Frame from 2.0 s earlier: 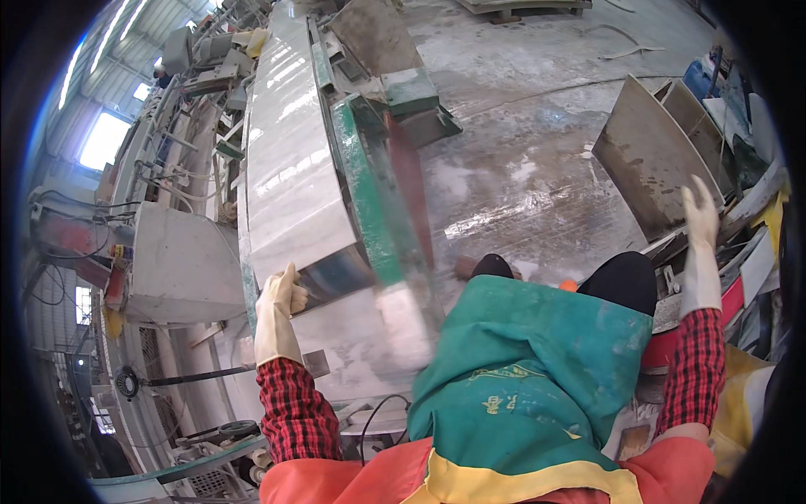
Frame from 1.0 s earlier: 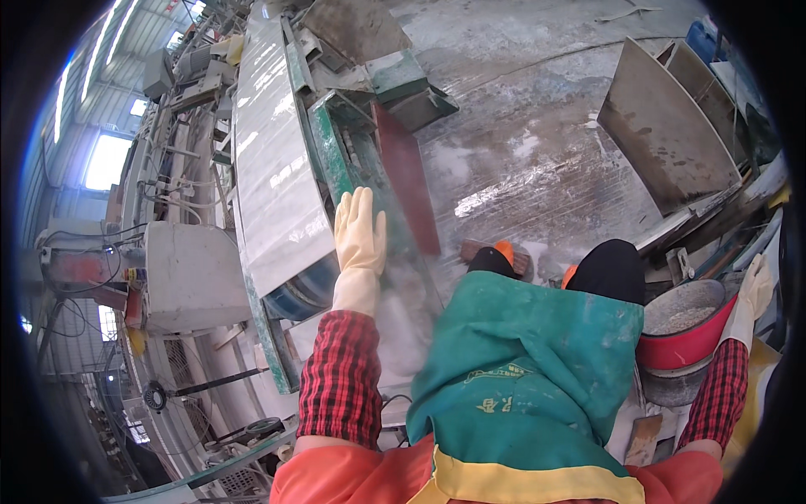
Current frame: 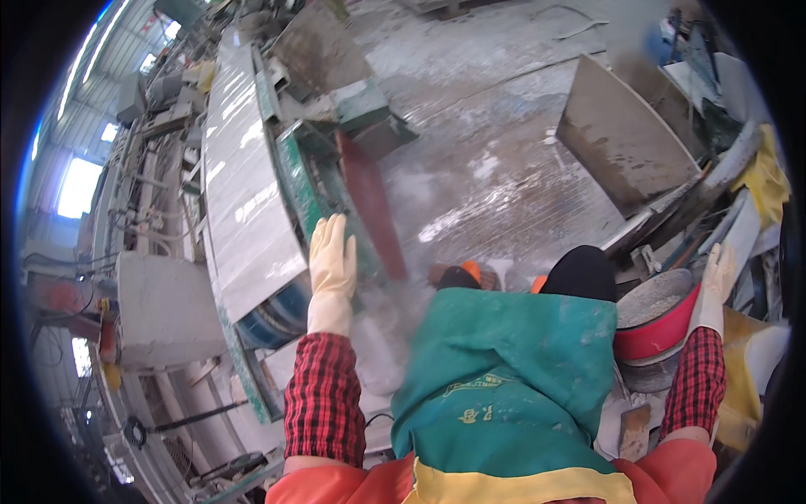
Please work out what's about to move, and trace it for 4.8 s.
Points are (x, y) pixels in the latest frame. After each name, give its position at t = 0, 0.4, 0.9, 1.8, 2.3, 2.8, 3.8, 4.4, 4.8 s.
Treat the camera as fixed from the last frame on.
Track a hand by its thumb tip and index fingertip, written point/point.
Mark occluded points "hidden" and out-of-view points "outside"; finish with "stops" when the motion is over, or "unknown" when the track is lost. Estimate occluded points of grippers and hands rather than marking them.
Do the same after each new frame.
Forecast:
white rectangular stone tile: (742, 236) (742, 236) (742, 236) (742, 236) (742, 236) (742, 236) (733, 245) (673, 122) (551, 168)
right hand: (715, 244)/(727, 239) (712, 246)/(723, 241) (710, 249)/(721, 243) (703, 254)/(718, 248) (701, 257)/(715, 251) (697, 261)/(712, 254) (704, 258)/(724, 254) (667, 145)/(676, 140) (557, 149)/(556, 161)

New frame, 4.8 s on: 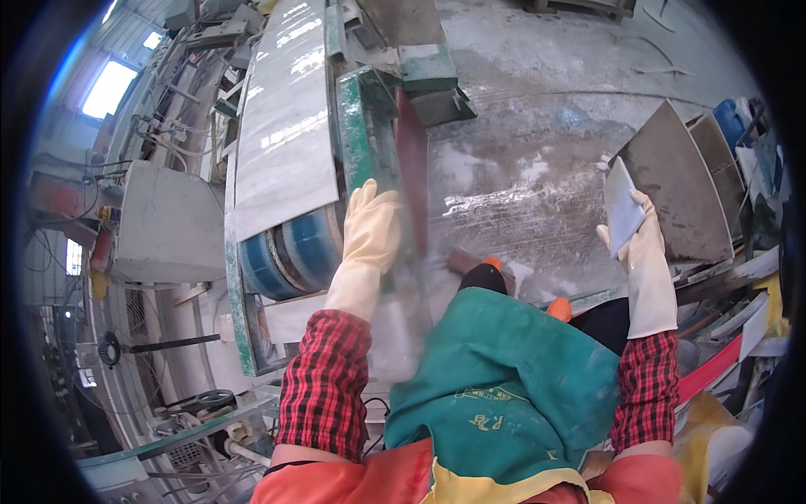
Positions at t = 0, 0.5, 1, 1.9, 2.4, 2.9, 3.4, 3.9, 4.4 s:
white rectangular stone tile: (621, 207) (616, 199) (624, 174) (341, 164) (292, 237) (292, 222) (288, 222) (291, 225) (285, 211)
left hand: (391, 214)/(398, 210) (386, 216)/(393, 212) (448, 182)/(448, 159) (318, 180)/(329, 170) (279, 248)/(289, 239) (278, 231)/(291, 227) (277, 226)/(287, 225) (281, 226)/(293, 236) (383, 216)/(380, 190)
right hand: (632, 190)/(622, 199) (626, 180)/(613, 193) (609, 193)/(617, 179) (615, 195)/(627, 168) (635, 202)/(635, 188) (635, 205)/(636, 194) (633, 203)/(635, 190) (631, 208)/(636, 188) (730, 298)/(746, 295)

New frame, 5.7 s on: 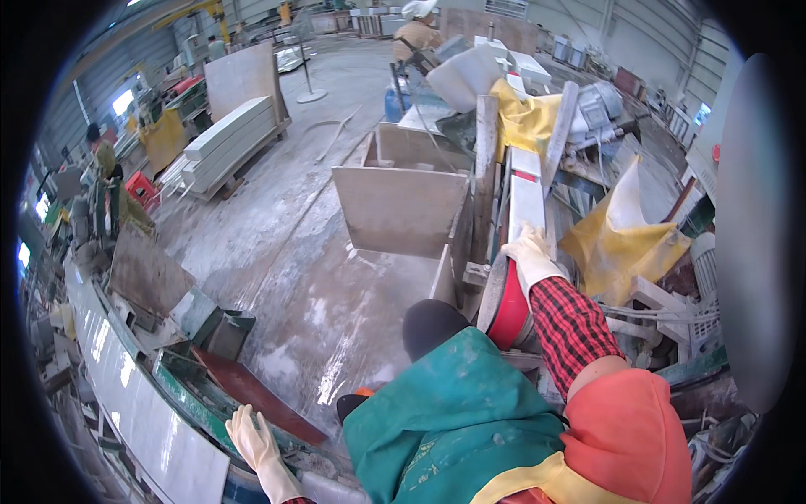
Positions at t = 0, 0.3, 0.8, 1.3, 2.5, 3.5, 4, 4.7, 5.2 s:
white rectangular stone tile: (526, 214) (525, 192) (376, 230) (329, 263) (309, 264) (286, 268) (289, 286) (349, 311) (301, 274)
left hand: (258, 416)/(250, 408) (259, 419)/(251, 411) (260, 414)/(255, 409) (262, 419)/(255, 411) (262, 418)/(255, 410) (277, 325)/(279, 323) (270, 302)/(276, 296) (320, 314)/(332, 318) (266, 286)/(279, 286)
right hand: (510, 250)/(528, 224) (513, 179)/(521, 182) (384, 212)/(385, 223) (338, 259)/(342, 263) (325, 271)/(318, 257) (331, 307)/(311, 280) (323, 279)/(313, 268) (339, 241)/(336, 234) (330, 284)/(317, 268)

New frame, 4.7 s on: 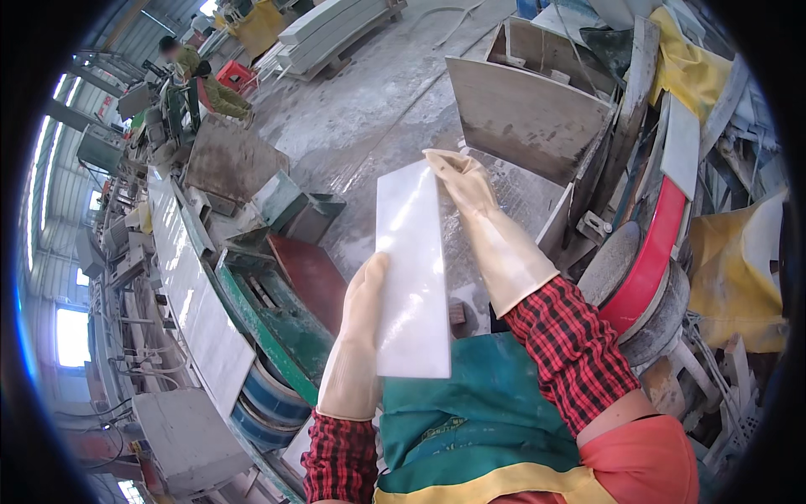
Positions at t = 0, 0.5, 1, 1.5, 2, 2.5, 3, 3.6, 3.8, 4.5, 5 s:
white rectangular stone tile: (412, 267) (356, 212) (367, 219) (360, 224) (381, 195) (407, 256) (421, 283) (281, 323) (248, 383) (247, 391) (247, 381)
left hand: (381, 255)/(399, 255) (326, 206)/(346, 204) (322, 199)/(322, 183) (323, 208)/(319, 192) (361, 212)/(379, 202) (382, 256)/(401, 255) (399, 280)/(420, 278) (265, 334)/(276, 322) (240, 394)/(247, 382) (248, 392)/(250, 388) (246, 380)/(250, 377)
right hand: (425, 161)/(425, 149) (394, 230)/(388, 197) (397, 224)/(378, 209) (398, 224)/(376, 211) (411, 212)/(396, 183) (407, 193)/(431, 141) (432, 163)/(420, 158) (417, 232)/(385, 196) (435, 176)/(423, 162) (649, 166)/(659, 148) (661, 192)/(673, 178)

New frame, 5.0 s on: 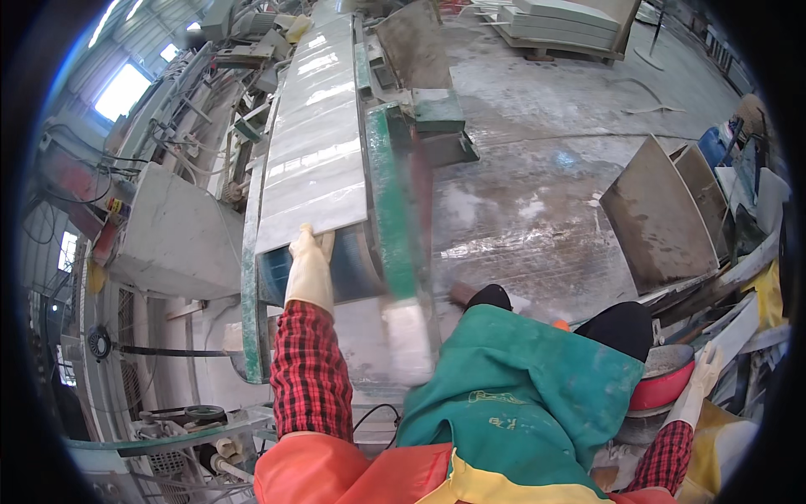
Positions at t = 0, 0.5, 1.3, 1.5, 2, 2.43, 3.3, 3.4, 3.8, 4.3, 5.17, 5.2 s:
white rectangular stone tile: (311, 223) (315, 221) (321, 207) stops
white rectangular stone tile: (730, 338) (730, 340) (663, 205) (628, 189) (613, 172) (610, 176) (595, 176) (583, 170) (358, 192) (315, 246) stops
left hand: (307, 222)/(310, 223) (300, 228)/(309, 241) (430, 219)/(429, 197) (424, 224)/(425, 204) (423, 226)/(425, 208) (421, 226)/(424, 210) (574, 177)/(572, 176) (557, 170)/(553, 167) (332, 203)/(345, 195) (302, 256)/(310, 252) (308, 242)/(321, 251) (307, 242)/(320, 253)
right hand: (709, 347)/(721, 345) (698, 348)/(720, 346) (672, 220)/(677, 208) (630, 200)/(632, 190) (607, 189)/(610, 175) (604, 188)/(607, 178) (592, 244)/(593, 199) (586, 244)/(592, 196) (608, 224)/(619, 199) (631, 222)/(633, 208) (623, 231)/(623, 218) (623, 230)/(623, 218)

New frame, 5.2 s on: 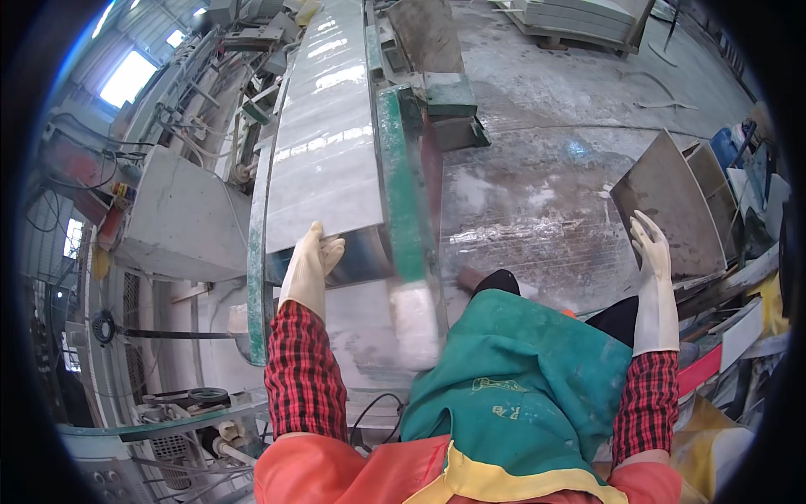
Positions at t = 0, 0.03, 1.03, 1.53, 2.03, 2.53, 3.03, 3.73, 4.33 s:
left hand: (315, 222)/(328, 232) (315, 222)/(328, 233) (430, 212)/(427, 186) (432, 216)/(430, 196) stops
right hand: (635, 224)/(635, 211) (635, 224)/(635, 211) (718, 330)/(729, 337) (716, 335)/(727, 340) (714, 339)/(724, 341) (710, 340)/(721, 342) (707, 342)/(718, 343) (702, 346)/(713, 346) (698, 349)/(709, 348)

